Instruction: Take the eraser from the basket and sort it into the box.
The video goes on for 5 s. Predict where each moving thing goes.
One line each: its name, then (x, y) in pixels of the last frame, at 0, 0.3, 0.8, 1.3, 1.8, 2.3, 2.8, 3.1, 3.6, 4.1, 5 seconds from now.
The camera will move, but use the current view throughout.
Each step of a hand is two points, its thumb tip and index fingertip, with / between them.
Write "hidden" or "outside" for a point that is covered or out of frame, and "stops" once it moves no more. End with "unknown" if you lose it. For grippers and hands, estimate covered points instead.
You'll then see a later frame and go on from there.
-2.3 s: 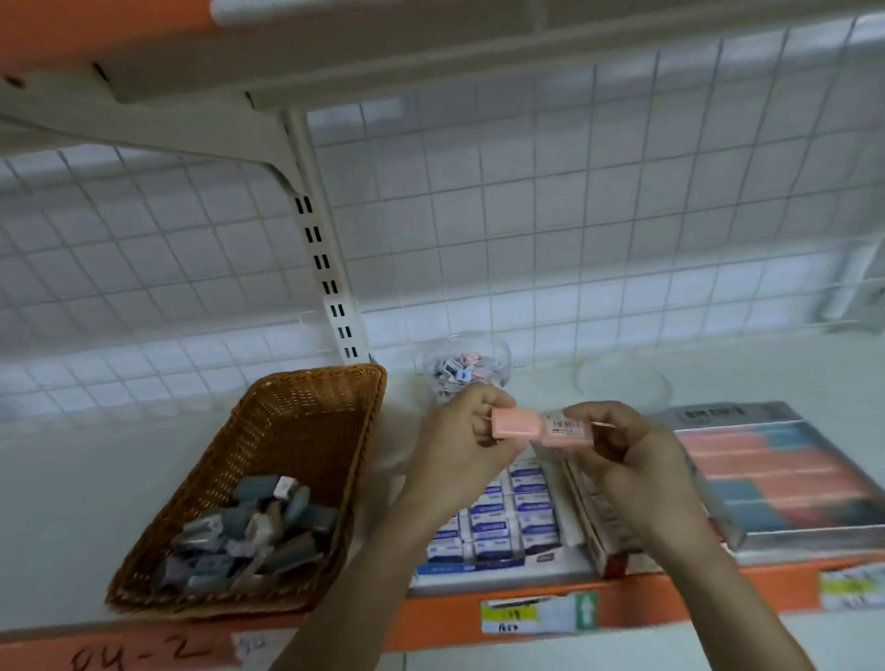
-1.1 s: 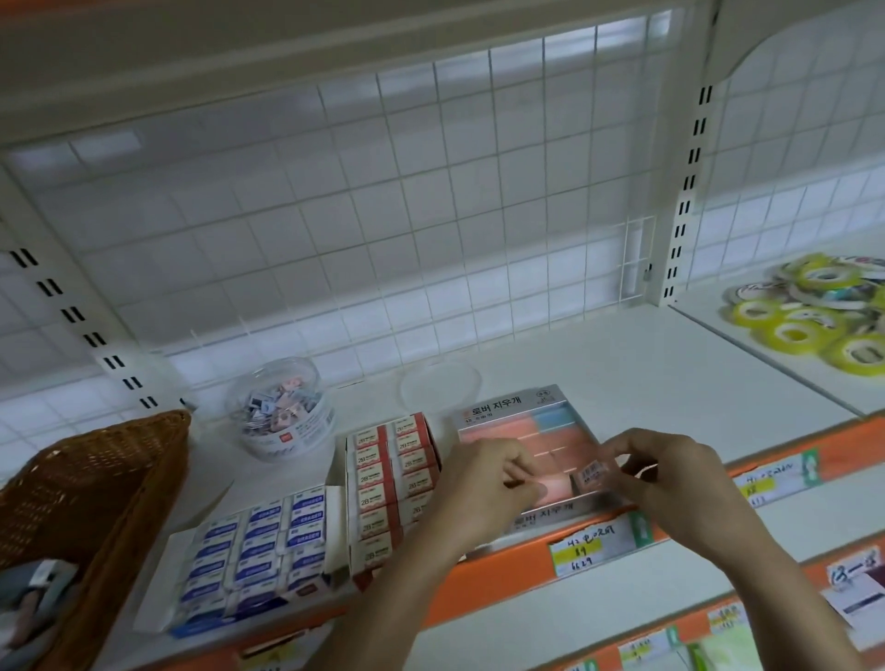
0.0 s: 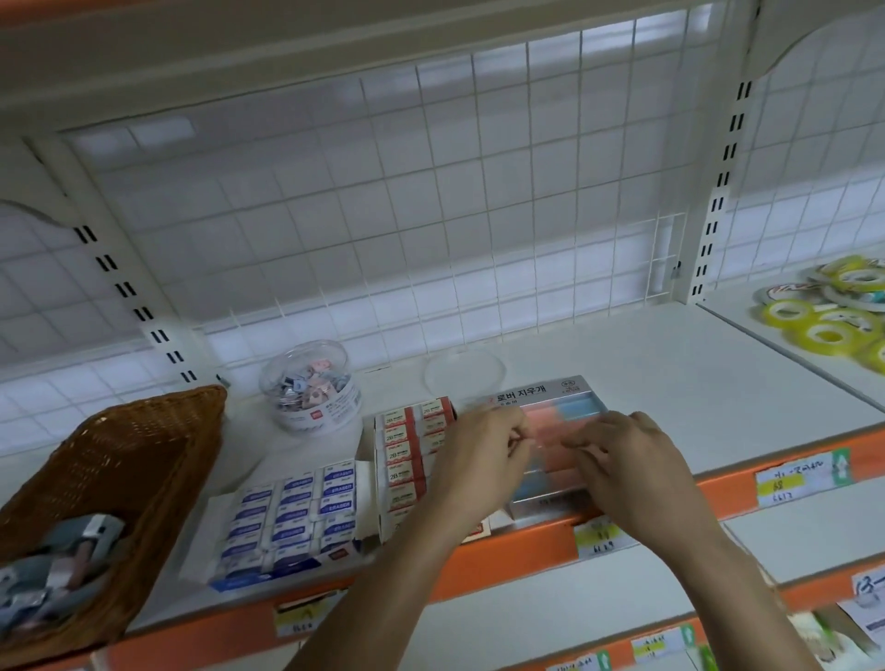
small white eraser: (92, 527) (92, 527) (92, 527) (104, 501) (116, 475) (128, 450) (283, 369) hidden hidden hidden hidden
light blue eraser: (63, 533) (63, 533) (63, 533) (88, 510) (113, 486) (139, 461) (320, 390) (411, 384) (501, 411) (499, 419) hidden
left hand: (527, 438)/(535, 439) (415, 436)/(418, 417) (159, 495)/(179, 471) (67, 544)/(91, 526) (85, 553)/(95, 547) (121, 453)/(133, 449) (273, 377)/(280, 361) (362, 375)/(372, 358) (471, 414)/(487, 394) (475, 417)/(487, 413) (181, 463)/(193, 435)
right hand: (587, 469)/(560, 456) (450, 469)/(425, 451) (175, 537)/(169, 531) (79, 548)/(95, 518) (91, 530)/(90, 517) (153, 470)/(130, 444) (326, 408)/(323, 382) (421, 396)/(414, 363) (518, 418)/(523, 391) (511, 415)/(519, 420) (191, 474)/(177, 443)

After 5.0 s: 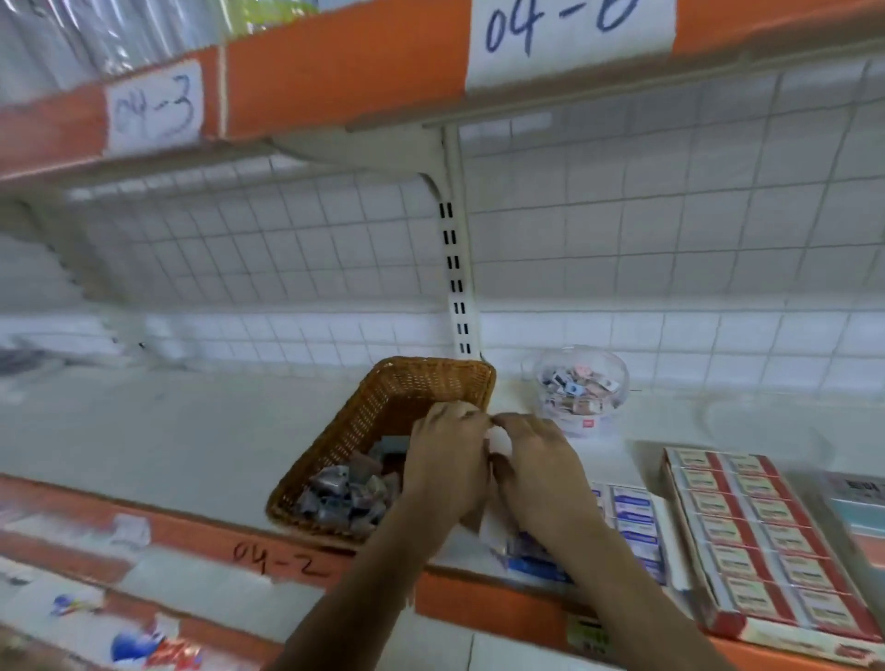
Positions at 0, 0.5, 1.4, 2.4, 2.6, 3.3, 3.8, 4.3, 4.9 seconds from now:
light blue eraser: (394, 444) (432, 434) (519, 411) outside outside outside outside outside outside
light blue eraser: hidden hidden (554, 421) outside outside stops
left hand: (487, 433)/(492, 408) (402, 470)/(405, 448) (523, 410)/(508, 391) outside outside outside outside (584, 435)/(588, 423) (384, 460)/(387, 446)
right hand: (501, 448)/(487, 413) (419, 468)/(421, 478) (559, 437)/(550, 402) outside outside outside outside (589, 465)/(574, 419) (372, 488)/(383, 466)

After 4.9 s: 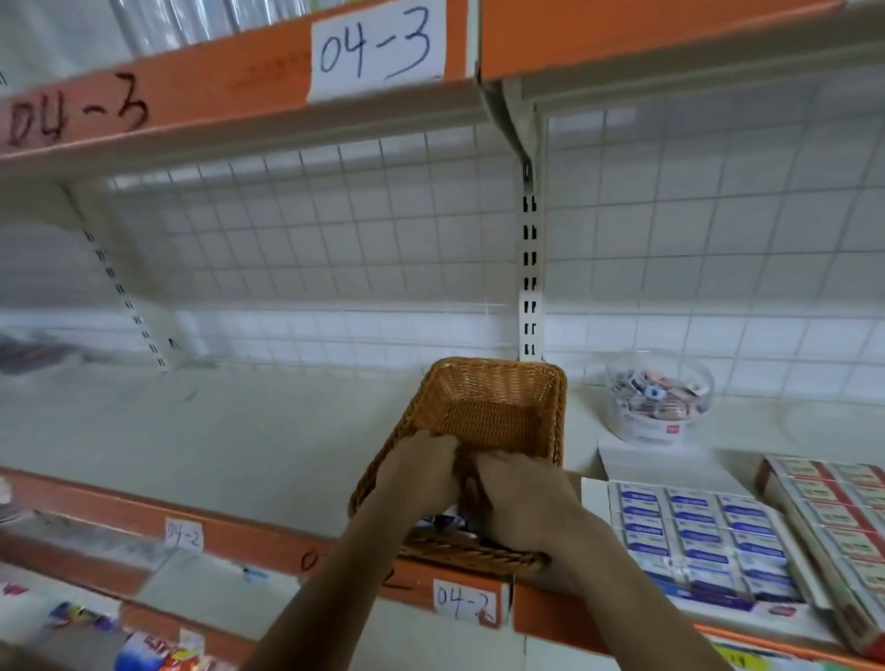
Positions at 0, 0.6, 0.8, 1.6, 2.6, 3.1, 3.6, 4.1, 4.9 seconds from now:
plain pink eraser: hidden hidden hidden hidden (464, 454) (531, 424) (675, 443) (721, 480) (725, 478)
white eraser in blue sleeve: hidden hidden hidden hidden (469, 502) (589, 440) (736, 486) (787, 523) (768, 553)
left hand: (460, 464)/(457, 450) (460, 459)/(463, 468) (456, 448)/(471, 457) (446, 471)/(454, 478) (456, 451)/(461, 448) (527, 442)/(529, 411) (661, 462)/(677, 428) (711, 494)/(713, 461) (716, 490)/(715, 464)
right hand: (461, 493)/(467, 469) (473, 502)/(487, 498) (464, 501)/(474, 487) (459, 504)/(439, 473) (453, 506)/(450, 482) (587, 459)/(574, 423) (738, 503)/(718, 473) (778, 543)/(744, 478) (758, 550)/(762, 534)

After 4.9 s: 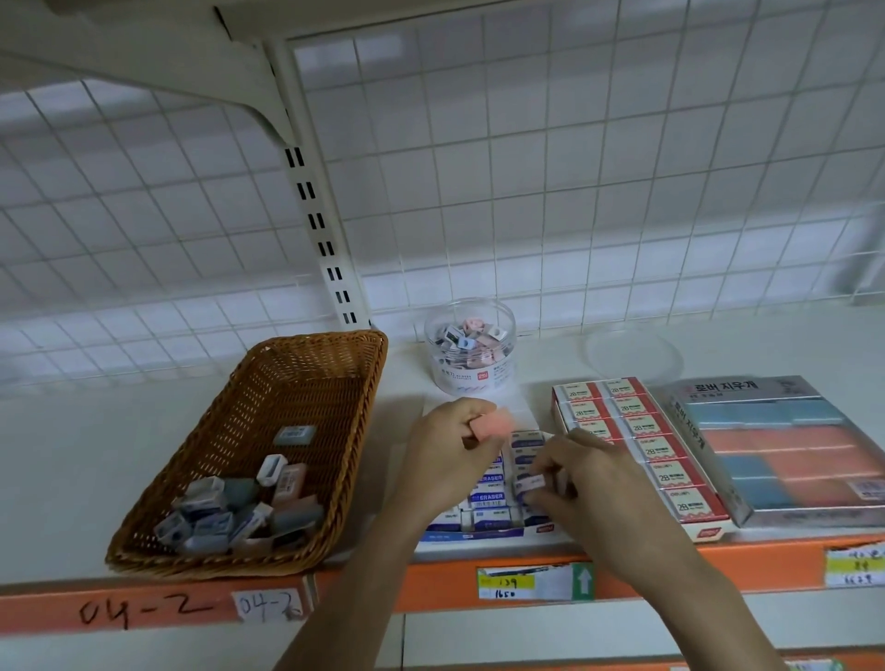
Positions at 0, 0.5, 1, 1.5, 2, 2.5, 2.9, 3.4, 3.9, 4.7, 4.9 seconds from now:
plain pink eraser: (492, 425) (495, 419) (614, 407) (751, 428) (733, 438) stops
light blue eraser with label: (293, 434) (293, 434) (293, 434) (293, 434) (293, 434) (293, 434) hidden hidden hidden (554, 339) (599, 345)
small white eraser: (271, 469) (271, 469) (271, 469) (271, 469) (271, 469) (271, 469) hidden hidden hidden (477, 323) hidden
left hand: (500, 432)/(502, 407) (503, 429)/(507, 397) (621, 413)/(621, 390) (698, 405)/(701, 390) (684, 399)/(685, 394) (501, 402)/(509, 377) (299, 416)/(309, 415) (272, 441)/(267, 452) (292, 403)/(293, 409) (485, 327)/(485, 294) (556, 339)/(564, 319)
right hand: (522, 483)/(528, 467) (521, 477)/(516, 478) (632, 440)/(617, 400) (772, 438)/(745, 417) (745, 443)/(730, 433) (527, 431)/(508, 412) (346, 435)/(324, 430) (310, 452)/(279, 423) (314, 412)/(291, 381) (539, 365)/(533, 311) (586, 366)/(589, 322)

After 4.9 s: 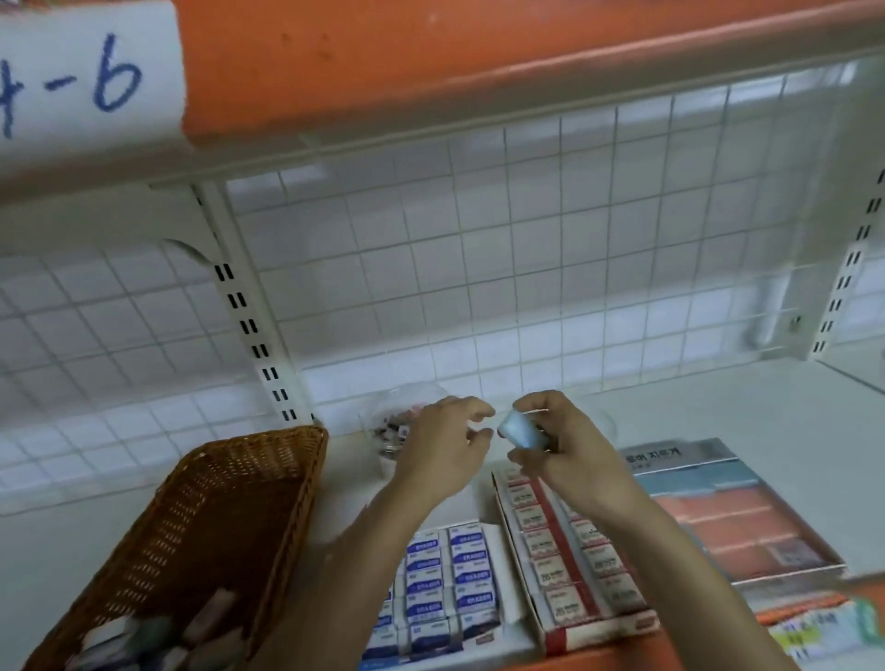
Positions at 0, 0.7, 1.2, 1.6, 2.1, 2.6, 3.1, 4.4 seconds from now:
light blue eraser with label: (521, 432) (694, 492) (697, 496) (700, 503) (701, 504) (712, 504) stops
pink eraser with label: (209, 616) (209, 616) (209, 616) (209, 616) (209, 616) (209, 616) hidden (249, 550)
small white eraser: hidden hidden hidden hidden hidden (110, 636) (110, 636) (204, 557)
left hand: (488, 425)/(494, 404) (649, 487)/(658, 463) (696, 508)/(671, 468) (688, 506)/(672, 468) (690, 509)/(670, 468) (578, 487)/(576, 459) (311, 547)/(321, 523) (215, 562)/(227, 530)
right hand: (514, 453)/(510, 410) (711, 510)/(676, 475) (721, 506)/(701, 486) (717, 508)/(678, 486) (721, 505)/(690, 487) (625, 527)/(602, 497) (333, 568)/(318, 563) (267, 554)/(240, 524)

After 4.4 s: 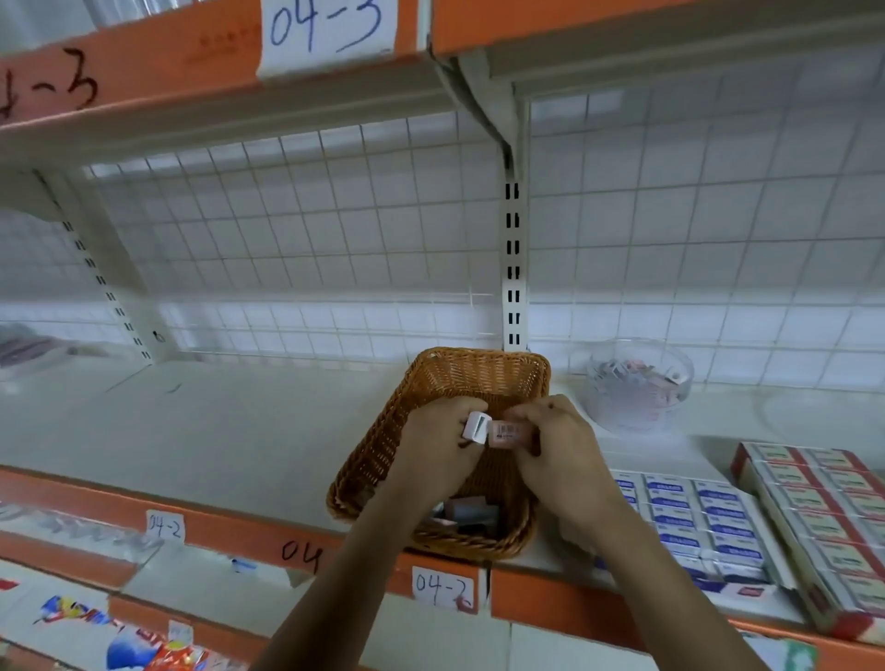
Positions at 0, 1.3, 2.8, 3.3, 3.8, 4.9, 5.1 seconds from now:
pink eraser with label: (510, 434) (882, 463) outside outside hidden hidden hidden
left hand: (482, 435)/(489, 414) (845, 458)/(865, 446) outside outside (598, 421)/(597, 413) (450, 481)/(441, 463) (445, 460)/(440, 448)
right hand: (525, 443)/(500, 412) outside outside outside (629, 481)/(610, 452) (457, 499)/(463, 475) (460, 490)/(459, 462)

